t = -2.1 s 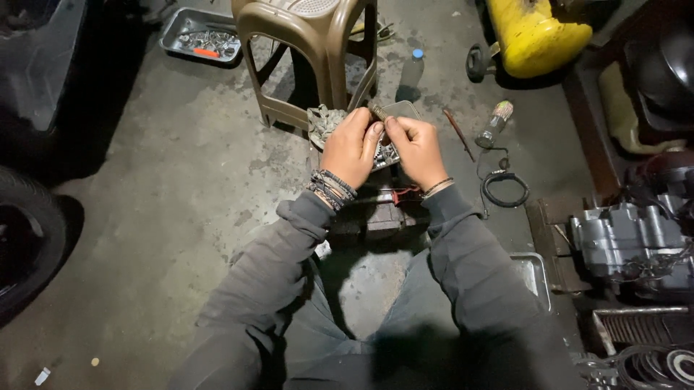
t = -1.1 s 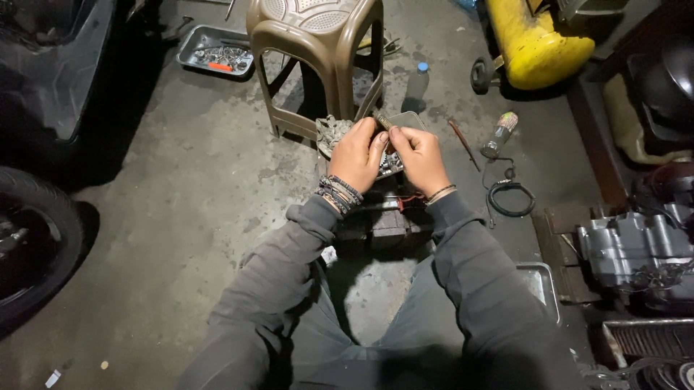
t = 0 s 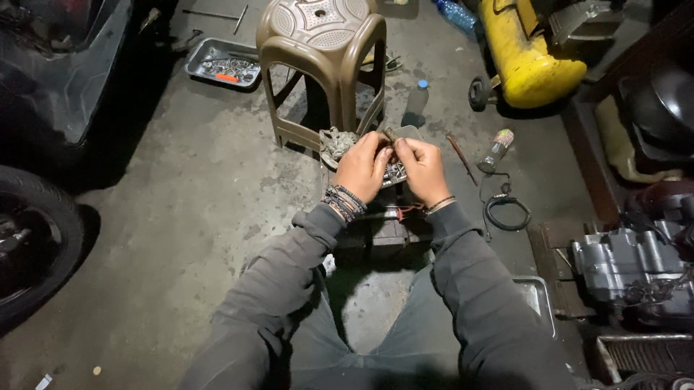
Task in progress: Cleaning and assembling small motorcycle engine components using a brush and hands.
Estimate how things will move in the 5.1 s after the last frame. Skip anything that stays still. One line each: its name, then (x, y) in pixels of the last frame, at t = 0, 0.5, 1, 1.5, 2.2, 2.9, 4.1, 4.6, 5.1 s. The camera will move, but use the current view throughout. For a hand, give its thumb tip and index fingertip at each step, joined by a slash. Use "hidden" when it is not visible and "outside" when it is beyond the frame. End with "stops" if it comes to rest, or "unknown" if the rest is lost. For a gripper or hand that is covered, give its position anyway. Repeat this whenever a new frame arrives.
small wire brush: (393, 136) (394, 136) (395, 136) (396, 136) (398, 135) (406, 129) (397, 133) (394, 139) (399, 132)
small metal engine part: (384, 138) (386, 135) (382, 131) (380, 130) (389, 137) (367, 121) (364, 123) (383, 134) (366, 125)
left hand: (389, 148)/(386, 146) (386, 144)/(384, 139) (380, 137)/(381, 132) (375, 135)/(377, 130) (392, 145)/(392, 140) (360, 124)/(366, 121) (357, 125)/(366, 124) (380, 136)/(384, 134) (364, 128)/(367, 125)
right hand: (399, 141)/(396, 163) (402, 141)/(402, 163) (399, 139)/(403, 162) (401, 139)/(406, 163) (405, 136)/(406, 162) (413, 134)/(413, 156) (405, 138)/(406, 161) (399, 141)/(402, 164) (407, 136)/(414, 161)

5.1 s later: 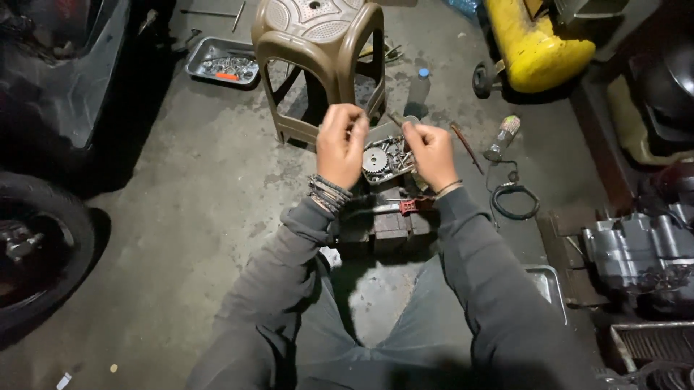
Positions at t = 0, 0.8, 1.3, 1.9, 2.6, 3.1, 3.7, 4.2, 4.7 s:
small wire brush: (399, 121) (423, 112) (410, 117) (435, 111) (380, 111) (407, 115) (430, 101) (408, 98) (383, 100)
small metal engine part: (363, 115) (373, 119) (379, 132) (367, 122) (353, 114) (371, 112) (389, 115) (376, 112) (363, 113)
left hand: (361, 119)/(365, 115) (370, 123)/(374, 117) (380, 137)/(377, 133) (365, 125)/(367, 124) (350, 117)/(352, 116) (368, 115)/(370, 111) (387, 119)/(387, 114) (376, 114)/(374, 112) (362, 114)/(362, 114)
right hand: (407, 125)/(415, 151) (430, 117)/(430, 146) (416, 120)/(423, 151) (440, 107)/(437, 133) (383, 113)/(396, 141) (409, 110)/(428, 140) (438, 94)/(435, 130) (416, 86)/(420, 125) (388, 90)/(384, 128)

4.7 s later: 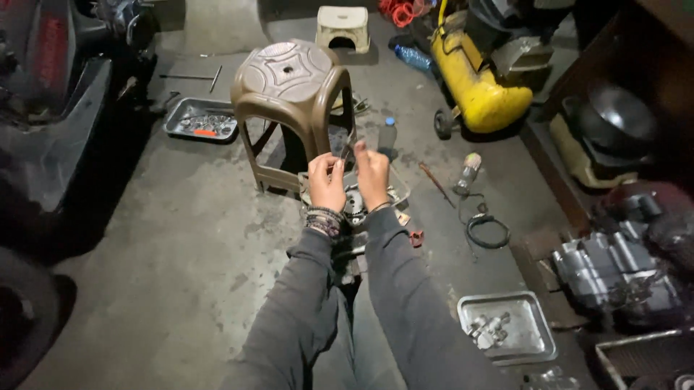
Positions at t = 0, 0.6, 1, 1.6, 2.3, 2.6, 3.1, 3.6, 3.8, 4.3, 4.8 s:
small wire brush: (356, 148) (346, 152) (372, 148) (345, 160) (343, 158) (347, 160) (352, 161) (362, 158) (355, 157) (349, 159) (370, 155)
small metal engine part: (339, 160) (328, 158) (345, 162) (337, 163) (337, 161) (338, 164) (344, 167) (350, 167) (346, 164) (323, 157) (342, 164)
left hand: (338, 162)/(339, 162) (325, 160)/(323, 161) (346, 164)/(343, 163) (333, 164)/(335, 164) (339, 166)/(339, 166) (338, 166)/(337, 165) (345, 171)/(345, 170) (348, 170)/(349, 169) (342, 166)/(346, 166) (322, 162)/(325, 157) (339, 167)/(341, 167)
right hand: (359, 140)/(360, 173) (349, 149)/(362, 179) (377, 140)/(373, 173) (349, 152)/(361, 185) (346, 152)/(353, 183) (351, 155)/(364, 186) (356, 156)/(373, 183) (367, 150)/(378, 180) (360, 152)/(373, 181) (354, 158)/(370, 184) (375, 149)/(386, 183)

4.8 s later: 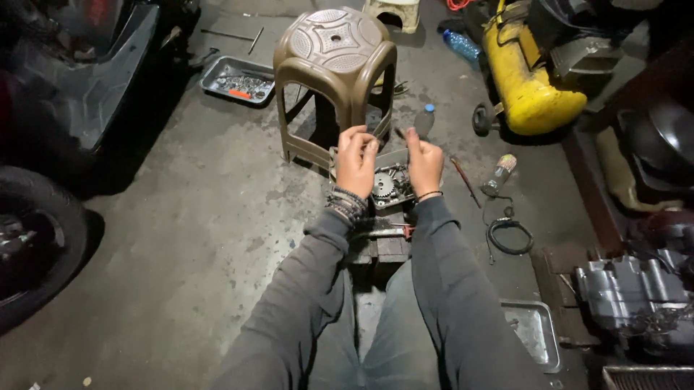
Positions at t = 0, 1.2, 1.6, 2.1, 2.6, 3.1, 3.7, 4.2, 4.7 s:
small wire brush: (404, 134) (419, 147) (447, 142) (413, 142) (414, 144) (410, 145) (401, 147) (414, 143) (411, 146)
small metal engine part: (375, 139) (405, 152) (410, 150) (388, 149) (388, 146) (389, 149) (380, 136) (385, 143) (382, 143)
left hand: (372, 142)/(374, 142) (405, 156)/(407, 157) (406, 153)/(410, 156) (385, 149)/(390, 150) (387, 149)/(390, 147) (389, 151)/(391, 151) (376, 139)/(381, 139) (382, 144)/(387, 143) (378, 145)/(383, 145)
right hand: (411, 129)/(415, 165) (423, 143)/(436, 174) (455, 139)/(457, 176) (420, 137)/(431, 171) (421, 141)/(428, 173) (418, 139)/(426, 170) (411, 144)/(422, 174) (418, 142)/(431, 171) (417, 141)/(427, 169)

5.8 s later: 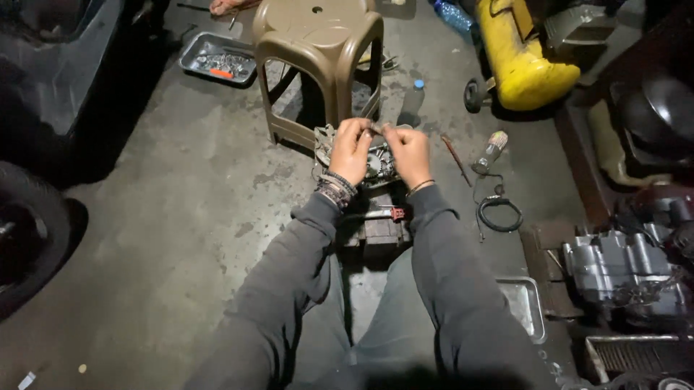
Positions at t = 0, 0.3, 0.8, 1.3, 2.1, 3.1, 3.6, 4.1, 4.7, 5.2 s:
small wire brush: (378, 129) (391, 121) (391, 123) (385, 125) (383, 125) (393, 119) (409, 127) (406, 130) (409, 125) (397, 131)
small metal engine part: (368, 129) (360, 123) (360, 125) (363, 132) (366, 130) (369, 121) (384, 133) (385, 138) (382, 139) (369, 127)
left hand: (369, 132)/(370, 130) (357, 124)/(361, 128) (357, 126)/(361, 128) (363, 134)/(364, 134) (366, 131)/(368, 132) (365, 124)/(371, 125) (381, 136)/(383, 134) (384, 140)/(385, 139) (382, 141)/(382, 142) (366, 130)/(370, 131)
right hand: (386, 122)/(400, 152) (396, 119)/(411, 150) (398, 120)/(409, 150) (392, 121)/(406, 151) (390, 120)/(400, 151) (402, 117)/(413, 154) (415, 125)/(425, 154) (412, 125)/(423, 155) (417, 123)/(422, 152) (403, 128)/(417, 158)

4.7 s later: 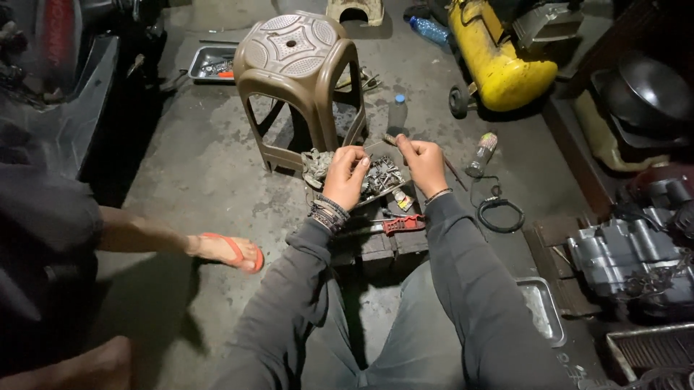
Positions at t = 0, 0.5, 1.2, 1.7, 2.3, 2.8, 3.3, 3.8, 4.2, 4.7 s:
small wire brush: (393, 140) (380, 147) (385, 142) (393, 139) (372, 147) (337, 152) (333, 146) (326, 152) (345, 154) (367, 143)
small metal engine part: (367, 157) (351, 147) (350, 142) (353, 153) (361, 148) (319, 150) (328, 152) (313, 146) (323, 146) (363, 154)
left hand: (366, 158)/(367, 160) (349, 150)/(354, 151) (350, 151)/(354, 149) (350, 154)/(353, 154) (359, 151)/(363, 153) (318, 151)/(319, 137) (329, 156)/(332, 158) (306, 146)/(310, 142) (316, 148)/(326, 141) (359, 156)/(364, 152)
right hand: (400, 137)/(409, 164) (385, 144)/(403, 171) (390, 141)/(406, 169) (399, 135)/(411, 166) (379, 140)/(391, 169) (346, 146)/(367, 174) (339, 144)/(363, 171) (331, 152)/(355, 178) (351, 157)/(361, 177) (372, 143)/(387, 172)

